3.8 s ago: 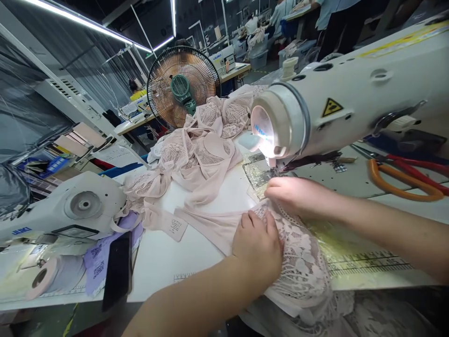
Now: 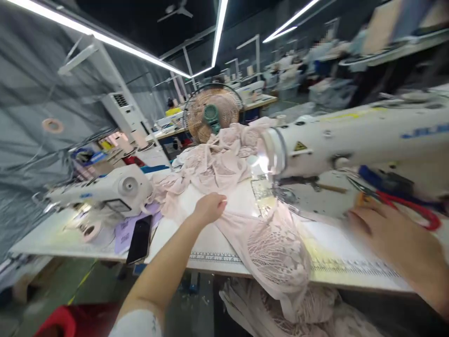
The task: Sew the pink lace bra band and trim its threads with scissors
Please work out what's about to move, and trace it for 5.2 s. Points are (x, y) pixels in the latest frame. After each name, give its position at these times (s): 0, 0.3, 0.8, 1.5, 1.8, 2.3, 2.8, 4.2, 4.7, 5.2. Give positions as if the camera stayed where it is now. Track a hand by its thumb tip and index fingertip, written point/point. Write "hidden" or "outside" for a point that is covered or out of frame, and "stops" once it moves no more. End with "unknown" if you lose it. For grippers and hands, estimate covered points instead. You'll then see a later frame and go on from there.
pink lace bra: (270, 251) (274, 251) (259, 231) (267, 234) (265, 232) (266, 237) (265, 231) (262, 236) (264, 240) (265, 241)
left hand: (224, 201)/(226, 198) (272, 223)/(268, 218) (254, 194)/(254, 195) (265, 197)/(260, 195) (259, 198)/(260, 194) (263, 200)/(266, 198) (263, 203)/(265, 201) (265, 209)/(267, 206) stops
right hand: (350, 217)/(341, 221) (289, 215)/(279, 212) (268, 197)/(269, 202) (269, 200)/(269, 206) (270, 198)/(265, 200) (270, 202)/(268, 205) (276, 199)/(278, 206) (267, 210)/(266, 219) unknown

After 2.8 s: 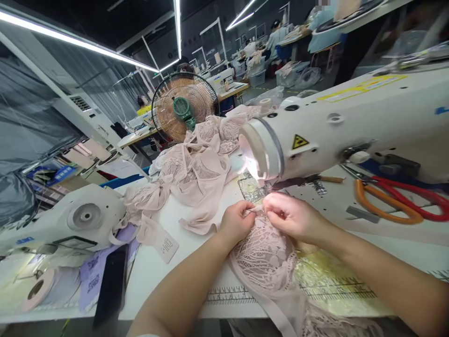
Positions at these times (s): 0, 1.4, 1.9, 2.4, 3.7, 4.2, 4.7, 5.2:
pink lace bra: (265, 257) (263, 268) (265, 263) (268, 269) (265, 271) (267, 267) (261, 278) (261, 285)
left hand: (254, 213)/(256, 210) (258, 220)/(260, 215) (255, 219)/(258, 214) (258, 221)/(258, 216) (255, 218)/(253, 215) (257, 221)/(257, 221) (230, 224)/(232, 234) (216, 214)/(218, 212)
right hand: (270, 211)/(274, 218) (264, 235)/(265, 246) unknown

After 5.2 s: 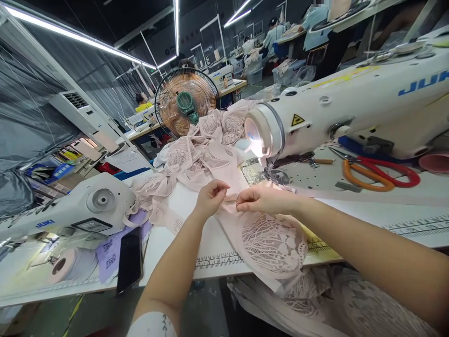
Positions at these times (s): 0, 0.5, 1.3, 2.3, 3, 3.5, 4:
pink lace bra: (267, 242) (271, 243) (270, 247) (268, 252) (271, 246) (271, 257) (271, 257)
red and orange handled scissors: (370, 171) (370, 171) (370, 171) (370, 171) (370, 171) (359, 168) hidden
left hand: (225, 191)/(227, 190) (261, 216)/(253, 206) (253, 221)/(251, 221) (235, 197)/(240, 202) (247, 200)/(246, 209) (202, 175)/(204, 177) (200, 177)/(204, 178)
right hand: (238, 207)/(242, 212) (239, 182)/(246, 190) (259, 194)/(270, 196) (245, 176)/(249, 183) (271, 201)/(267, 207) (347, 165)/(381, 172) unknown

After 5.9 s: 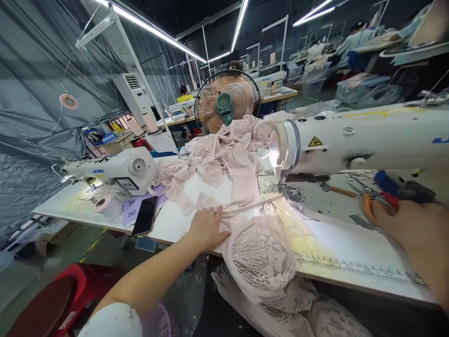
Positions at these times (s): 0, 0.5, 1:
pink lace bra: (258, 255) (260, 294) (257, 252)
red and orange handled scissors: hidden (375, 194) outside
left hand: (231, 228)/(223, 204) (228, 264)/(227, 228) (238, 198)/(234, 191)

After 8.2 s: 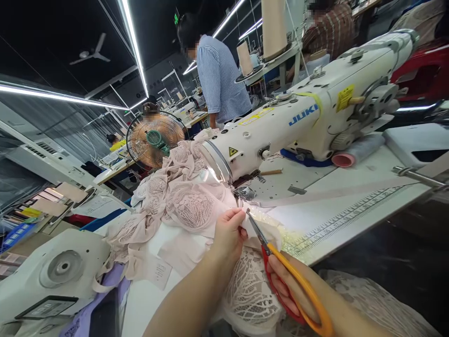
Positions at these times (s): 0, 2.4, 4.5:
pink lace bra: (214, 239) (207, 198) hidden
red and orange handled scissors: (277, 264) (322, 263) hidden
left hand: (249, 210)/(249, 211) (266, 205)/(256, 210) unknown
right hand: (265, 251)/(266, 272) (323, 280)/(347, 278) unknown

